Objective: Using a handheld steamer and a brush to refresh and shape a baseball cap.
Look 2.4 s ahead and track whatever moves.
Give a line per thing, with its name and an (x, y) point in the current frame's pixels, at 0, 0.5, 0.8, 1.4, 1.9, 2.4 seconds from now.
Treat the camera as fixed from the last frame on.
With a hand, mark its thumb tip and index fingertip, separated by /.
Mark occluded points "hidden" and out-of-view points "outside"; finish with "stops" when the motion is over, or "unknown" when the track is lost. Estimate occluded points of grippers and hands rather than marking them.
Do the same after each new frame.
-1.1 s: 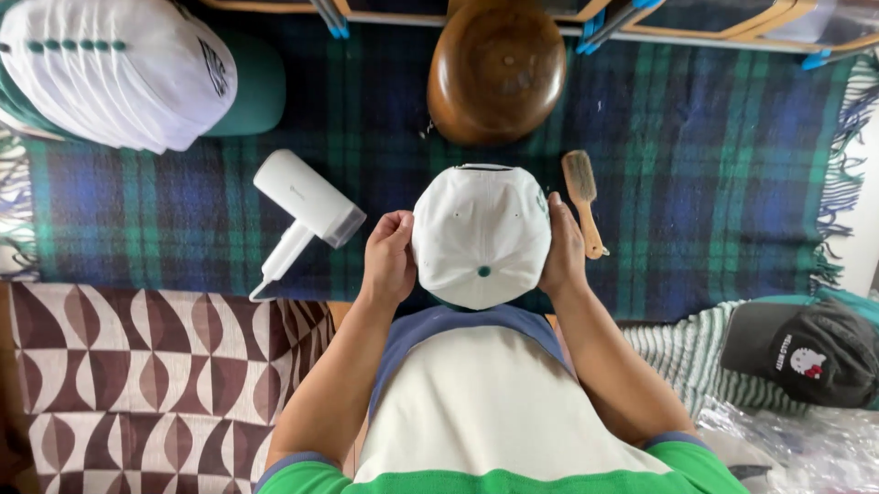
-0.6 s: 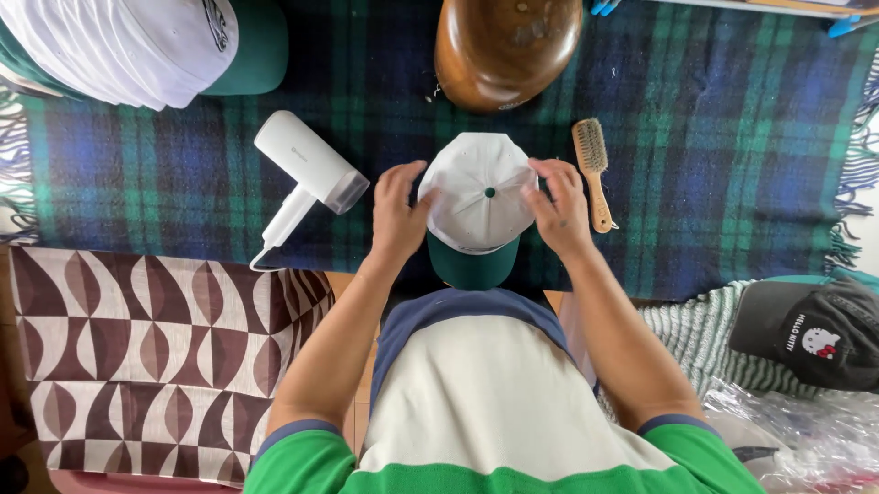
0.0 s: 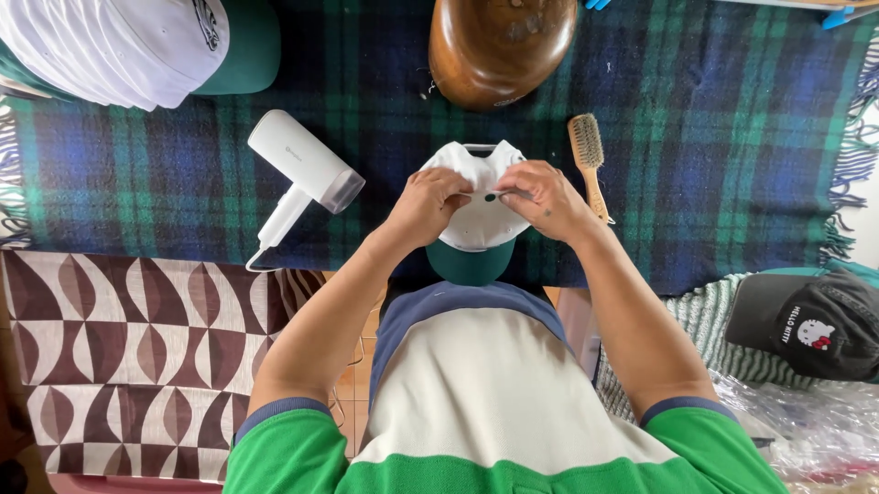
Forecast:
white baseball cap with green brim: (474, 211) (483, 227) (476, 230) (484, 219) (479, 220) (466, 217)
left hand: (468, 199)/(473, 190) (445, 195)/(446, 170) (415, 172)/(416, 170) (412, 185)/(451, 184) (400, 186)/(446, 187) (416, 190)/(408, 190)
right hand: (502, 198)/(492, 188) (523, 186)/(516, 170) (554, 195)/(526, 154) (563, 193)/(524, 178) (556, 184)/(517, 178) (536, 179)/(522, 172)

